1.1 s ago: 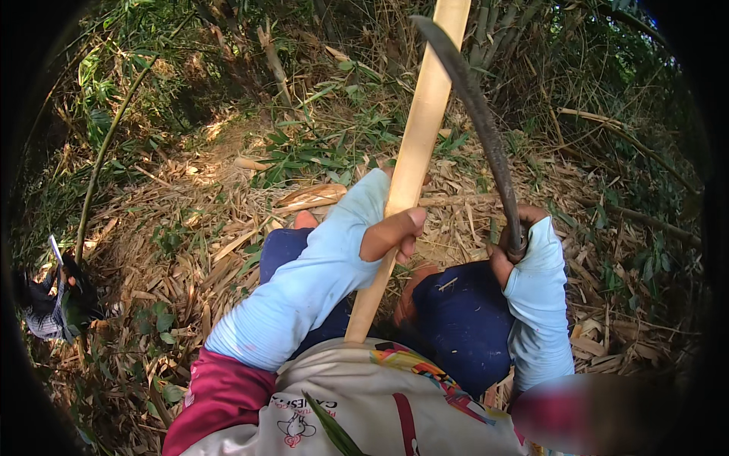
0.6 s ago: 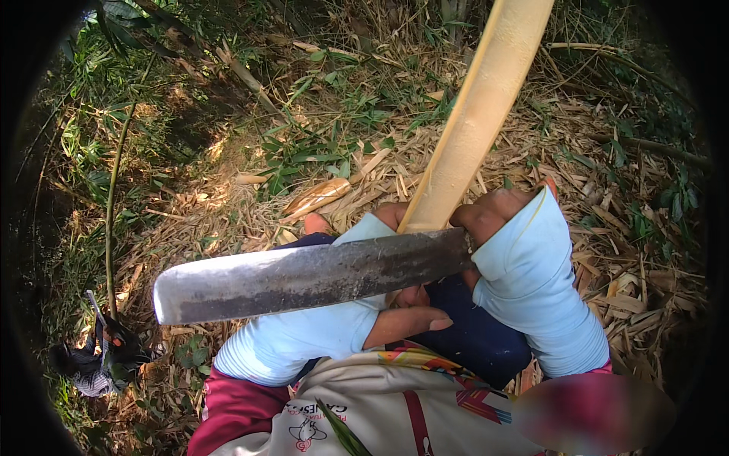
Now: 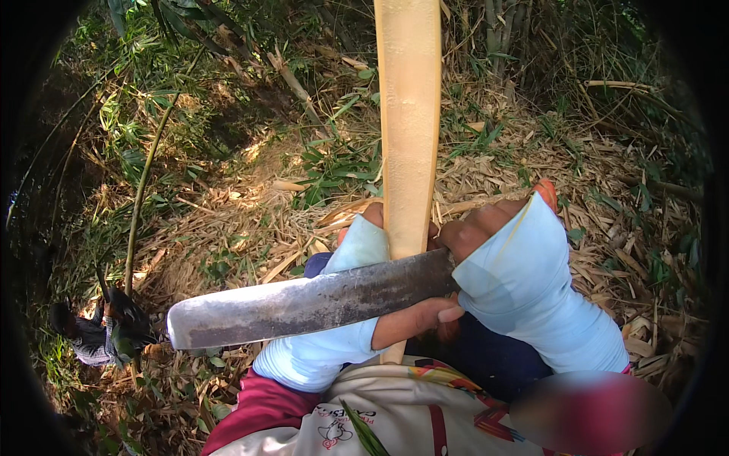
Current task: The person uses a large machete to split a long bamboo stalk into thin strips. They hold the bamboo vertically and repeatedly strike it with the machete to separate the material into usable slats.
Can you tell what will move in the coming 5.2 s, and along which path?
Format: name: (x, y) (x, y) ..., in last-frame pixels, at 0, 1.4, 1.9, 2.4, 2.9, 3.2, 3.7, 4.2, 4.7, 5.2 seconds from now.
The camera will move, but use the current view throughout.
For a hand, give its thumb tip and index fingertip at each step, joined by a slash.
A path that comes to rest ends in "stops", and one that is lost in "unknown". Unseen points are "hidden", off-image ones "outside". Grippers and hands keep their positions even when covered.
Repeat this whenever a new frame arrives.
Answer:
long pale bamboo strip: (409, 148) (319, 136) (392, 154) (410, 186) (427, 182) (436, 186) (421, 188) (428, 185) (437, 181) (445, 182)
large steel machete: (325, 300) (272, 268) (310, 311) (320, 335) (321, 339) (325, 339) (322, 343) stops
left hand: (457, 305)/(419, 220) (374, 255)/(348, 205) (433, 328)/(371, 232) (444, 344)/(386, 230) (444, 330)/(398, 251) (446, 333)/(409, 257) (451, 333)/(412, 248) (447, 328)/(417, 251) (455, 347)/(403, 258) (454, 334)/(432, 271)
right hand: (451, 265)/(458, 251) (417, 248)/(389, 209) (446, 274)/(445, 251) (444, 277)/(449, 273) (443, 279)/(450, 271) (447, 302)/(447, 269) (442, 286)/(441, 272) (448, 296)/(441, 272) (454, 295)/(444, 269) (440, 287)/(441, 276)

